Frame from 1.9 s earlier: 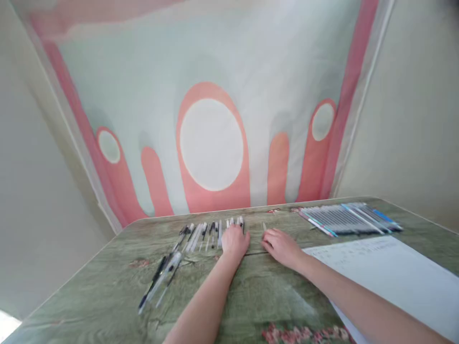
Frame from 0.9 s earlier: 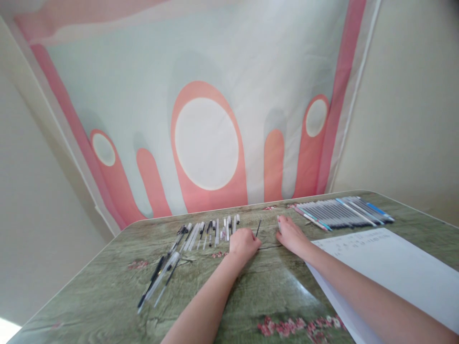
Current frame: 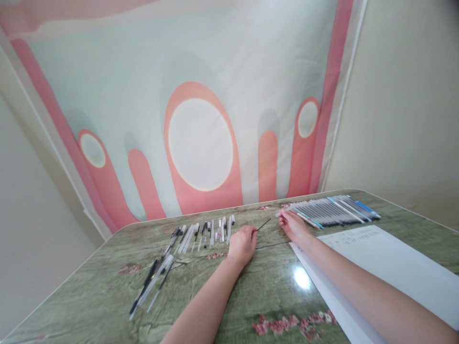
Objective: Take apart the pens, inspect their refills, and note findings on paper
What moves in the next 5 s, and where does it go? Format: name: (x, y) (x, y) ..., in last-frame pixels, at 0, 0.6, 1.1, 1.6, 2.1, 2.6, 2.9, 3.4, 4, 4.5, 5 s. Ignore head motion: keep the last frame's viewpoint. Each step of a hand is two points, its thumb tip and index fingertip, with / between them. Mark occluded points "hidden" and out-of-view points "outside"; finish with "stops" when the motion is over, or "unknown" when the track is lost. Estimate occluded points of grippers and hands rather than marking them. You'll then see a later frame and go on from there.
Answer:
clear pen barrel: (284, 209) (282, 209) (269, 221) (267, 221) (268, 221) (268, 221) (268, 221) (268, 221) (268, 221) stops
small black pen end plug: hidden hidden hidden hidden hidden hidden hidden hidden (239, 233) (251, 229) (254, 228)
left hand: (256, 234)/(257, 233) (257, 234)/(258, 232) (259, 231)/(260, 226) (261, 232)/(265, 228) (234, 225)/(238, 220) (232, 228)/(237, 220) (232, 227)/(237, 222) (241, 230)/(245, 225) (241, 237)/(242, 236) (255, 230)/(256, 227) (257, 231)/(258, 228)
right hand: (281, 211)/(283, 214) (276, 214)/(278, 217) (265, 223)/(263, 224) stops

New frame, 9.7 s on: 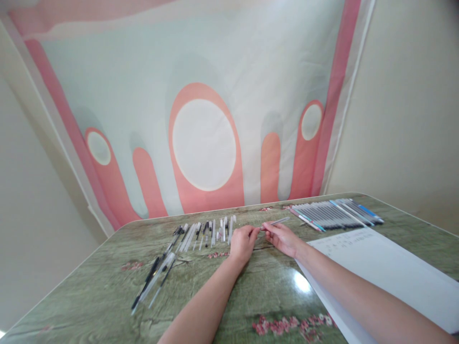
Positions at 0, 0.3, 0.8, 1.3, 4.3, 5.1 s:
clear pen barrel: (273, 224) (273, 224) (274, 223) (274, 223) (330, 238) (331, 241)
small black pen end plug: (259, 229) (257, 229) (259, 229) (259, 230) (346, 232) (346, 235)
left hand: (257, 231)/(258, 236) (260, 232)/(258, 226) (259, 232)/(259, 231) (258, 230)/(258, 234) outside (326, 290)/(314, 271)
right hand: (266, 226)/(266, 226) (267, 226)/(266, 226) (267, 225)/(266, 226) (266, 226)/(266, 226) (312, 242)/(315, 247) (313, 245)/(317, 250)

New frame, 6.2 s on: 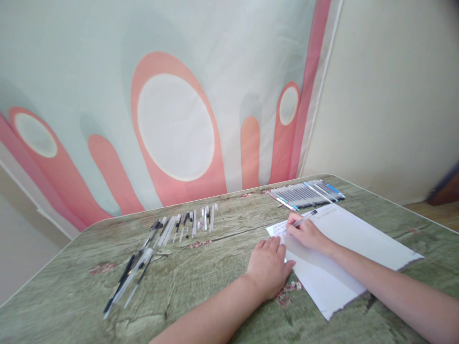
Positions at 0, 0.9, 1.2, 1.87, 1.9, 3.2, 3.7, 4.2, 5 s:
clear pen barrel: (303, 219) (302, 218) (303, 217) (307, 217) (307, 217) (251, 216) (252, 216) (253, 219) (253, 219)
small black pen end plug: (314, 212) (313, 211) (316, 210) (322, 211) (322, 212) (265, 214) (266, 213) (258, 225) (260, 227)
right hand: (289, 226)/(291, 230) (289, 225)/(291, 228) (291, 223)/(293, 227) (289, 219)/(291, 225) (289, 219)/(291, 224) (242, 214)/(238, 217) (244, 213)/(240, 215) (248, 213)/(248, 209) (246, 214)/(246, 212)

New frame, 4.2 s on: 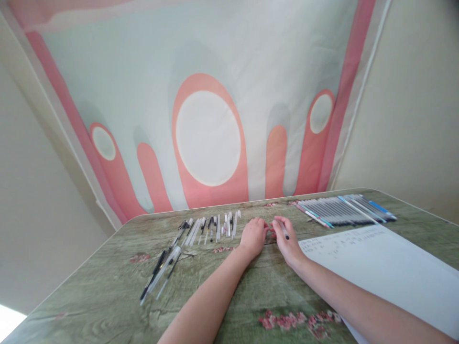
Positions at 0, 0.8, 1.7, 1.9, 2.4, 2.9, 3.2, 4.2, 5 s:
small black pen end plug: (287, 237) (290, 239) (299, 238) (297, 238) (297, 238) (297, 238) (298, 237) (298, 236) (304, 234)
left hand: (268, 229)/(267, 229) (269, 227)/(268, 227) (269, 225)/(269, 227) (267, 224)/(267, 226) (267, 224)/(267, 226) (266, 225)/(267, 226) (267, 224)/(267, 226) (267, 224)/(267, 226) (256, 218)/(258, 220)

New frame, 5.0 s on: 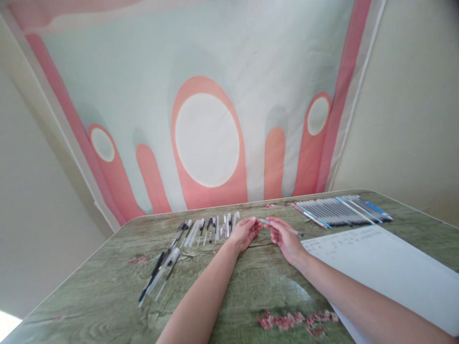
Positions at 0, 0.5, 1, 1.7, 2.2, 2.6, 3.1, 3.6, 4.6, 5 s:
clear pen barrel: (281, 227) (280, 227) (280, 227) (280, 228) (281, 228) (282, 226) (281, 226) (282, 226) (283, 225) (269, 229)
small black pen end plug: (302, 234) (300, 235) (300, 235) (298, 235) (299, 235) (300, 234) (300, 234) (300, 233) (292, 232) (285, 240)
small clear pen tip cone: (260, 220) (260, 220) (260, 220) (260, 221) (260, 221) (262, 219) (262, 220) (264, 219) (272, 217) (253, 217)
left hand: (255, 219)/(257, 221) (255, 219)/(257, 221) (255, 219)/(257, 221) (256, 220)/(257, 221) (258, 220)/(259, 222) (247, 219)/(248, 210) (254, 224)/(249, 215) (261, 228)/(259, 224) (255, 223)/(256, 219) (247, 215)/(245, 212)

